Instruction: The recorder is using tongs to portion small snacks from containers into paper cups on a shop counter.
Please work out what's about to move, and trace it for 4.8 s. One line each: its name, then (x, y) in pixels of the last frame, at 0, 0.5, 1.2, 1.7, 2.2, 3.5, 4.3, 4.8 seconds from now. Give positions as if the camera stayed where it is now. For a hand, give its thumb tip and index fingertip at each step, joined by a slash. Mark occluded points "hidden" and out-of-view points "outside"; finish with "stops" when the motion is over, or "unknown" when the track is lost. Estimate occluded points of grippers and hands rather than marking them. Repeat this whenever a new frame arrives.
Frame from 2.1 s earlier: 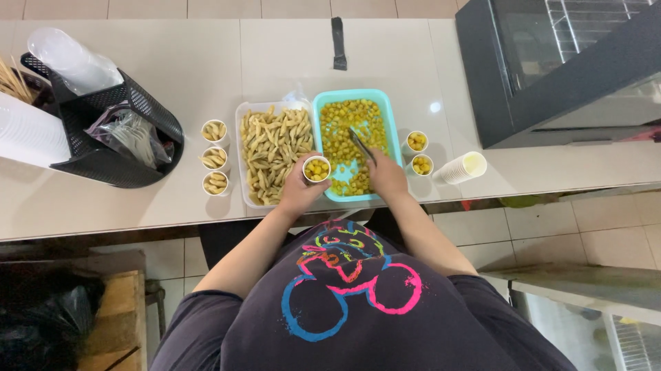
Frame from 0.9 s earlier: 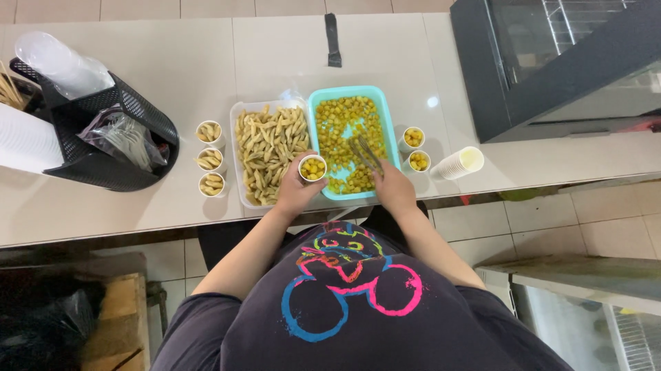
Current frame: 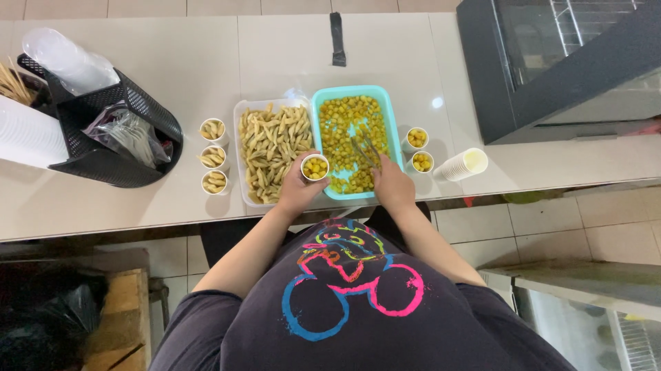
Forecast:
metal tongs: (367, 153) (366, 151) (367, 153) (377, 151) (374, 151) (338, 172) (359, 149) (364, 159)
right hand: (373, 171)/(381, 156) (373, 171)/(382, 158) (373, 174)/(379, 164) (384, 168)/(388, 159) (382, 170)/(385, 159) (356, 189)/(352, 171) (371, 173)/(374, 155) (372, 180)/(379, 163)

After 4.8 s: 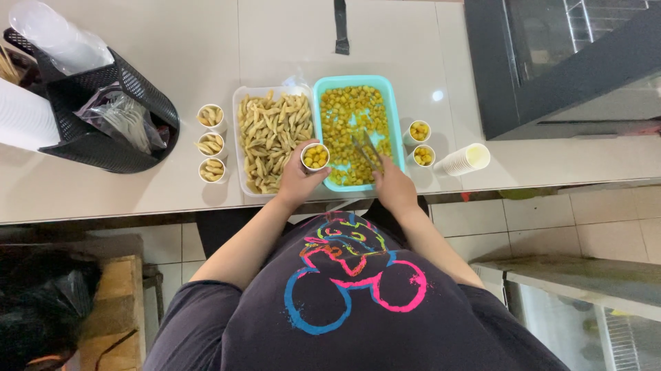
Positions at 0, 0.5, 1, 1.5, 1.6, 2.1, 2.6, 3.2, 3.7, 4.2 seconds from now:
metal tongs: (368, 151) (369, 151) (363, 155) (371, 152) (371, 152) (365, 153) (371, 140) (343, 165) (352, 156) (371, 145)
right hand: (375, 173)/(383, 156) (379, 171)/(385, 154) (373, 175)/(378, 159) (380, 172)/(387, 155) (380, 173)/(385, 157) (375, 174)/(378, 160) (383, 162)/(385, 144) (365, 182)/(359, 162) (370, 176)/(366, 155) (382, 166)/(386, 147)

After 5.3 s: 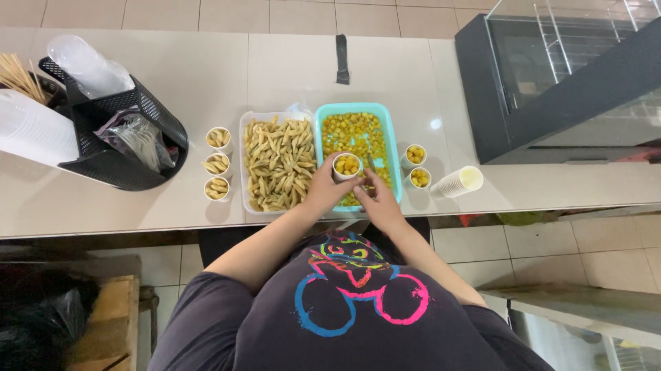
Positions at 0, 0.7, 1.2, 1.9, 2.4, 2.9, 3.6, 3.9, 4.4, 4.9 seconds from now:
paper cup of round yellow snacks: (346, 167) (364, 167) (405, 137) (434, 126) (411, 130) (409, 133) (420, 132) stops
left hand: (359, 179)/(350, 157) (363, 184)/(362, 153) (356, 187)/(357, 157) (392, 172)/(389, 147) (386, 177)/(384, 153) (386, 181)/(384, 156) (388, 180)/(383, 154) (398, 191)/(394, 163) (414, 203)/(417, 173) (366, 207)/(372, 184)
right hand: (355, 190)/(364, 170) (352, 176)/(361, 158) (391, 142)/(408, 126) (422, 126)/(445, 117) (403, 135)/(421, 123) (399, 140)/(420, 127) (402, 156)/(432, 128) (415, 198)/(450, 176) (447, 201)/(496, 195) (446, 186)/(488, 180)

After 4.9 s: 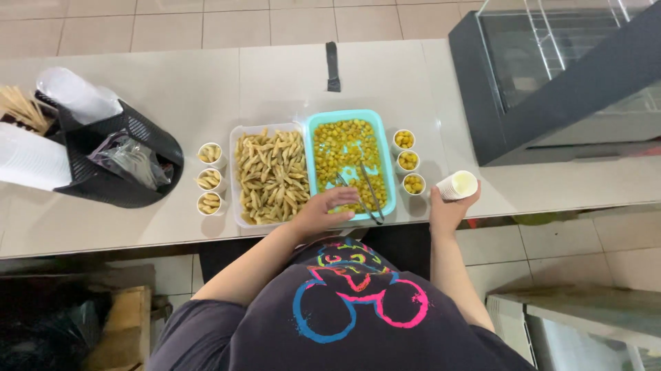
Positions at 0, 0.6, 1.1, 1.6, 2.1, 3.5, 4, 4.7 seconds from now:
stack of white paper cups: (456, 187) (366, 182) (327, 195) (330, 200) (333, 206) (336, 205) (415, 203) (463, 177)
empty paper cup: hidden hidden hidden hidden hidden (287, 197) (378, 192) (399, 174)
left hand: (350, 216)/(356, 191) (319, 210)/(317, 181) (308, 207)/(312, 195) (314, 210)/(314, 203) (312, 215)/(311, 209) (301, 211)/(287, 177) (390, 210)/(386, 176) (408, 190)/(405, 162)
right hand: (433, 188)/(477, 179) (348, 196)/(372, 162) (323, 217)/(340, 169) (327, 223)/(341, 177) (327, 231)/(345, 182) (327, 226)/(341, 186) (395, 215)/(428, 189) (447, 179)/(482, 165)

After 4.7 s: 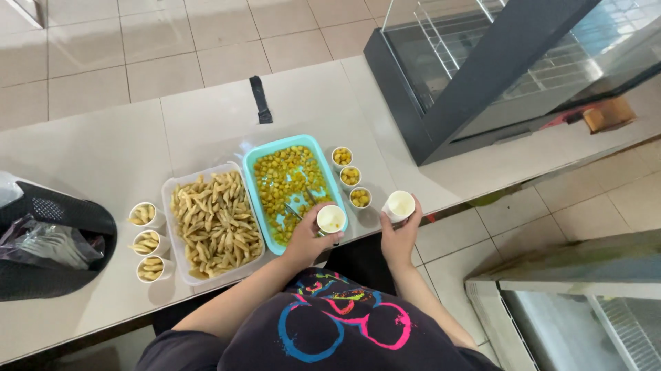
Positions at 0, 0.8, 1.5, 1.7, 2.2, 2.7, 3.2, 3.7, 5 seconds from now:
metal tongs: (305, 209) (305, 209) (305, 209) (305, 209) (305, 209) (301, 218) (311, 215) (305, 206) (246, 259)
stack of white paper cups: (399, 207) (406, 198) (402, 188) stops
empty paper cup: (330, 221) (337, 229) (316, 232) (291, 239) (225, 265) (225, 262) (231, 266) (194, 259) (162, 253)
left hand: (341, 236)/(335, 206) (347, 245)/(342, 215) (328, 250)/(320, 216) (304, 256)/(293, 222) (243, 276)/(223, 248) (241, 269)/(224, 248) (243, 277)/(230, 250) (214, 261)/(187, 243) (180, 251)/(153, 244)
right hand: (381, 215)/(411, 195) (388, 203)/(424, 189) (347, 235)/(386, 207) (321, 245)/(350, 211) (260, 278)/(264, 239) (290, 248)/(296, 217) (308, 243)/(317, 225) (304, 231)/(308, 212) (240, 263)/(241, 256)

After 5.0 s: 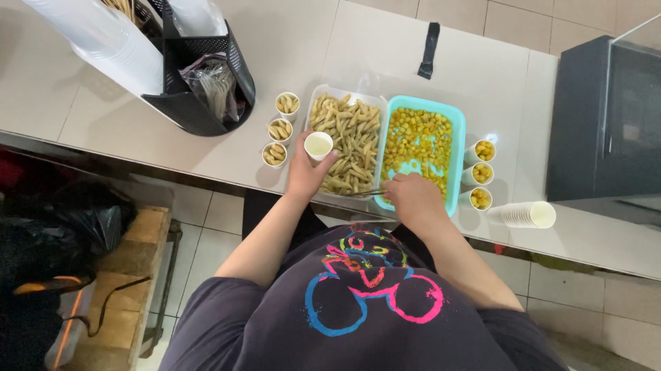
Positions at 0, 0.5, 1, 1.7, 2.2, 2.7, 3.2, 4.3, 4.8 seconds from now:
metal tongs: (366, 193) (341, 184) (356, 159) (371, 132) (353, 170) (381, 111) (358, 112) (378, 105) (359, 106)
right hand: (385, 197)/(385, 191) (360, 192)/(354, 184) (368, 174)/(367, 161) (379, 149)/(385, 142) (362, 181)/(366, 176) (392, 129)/(399, 129) (377, 123)/(372, 114) (404, 123)/(399, 107) (384, 114)/(380, 111)

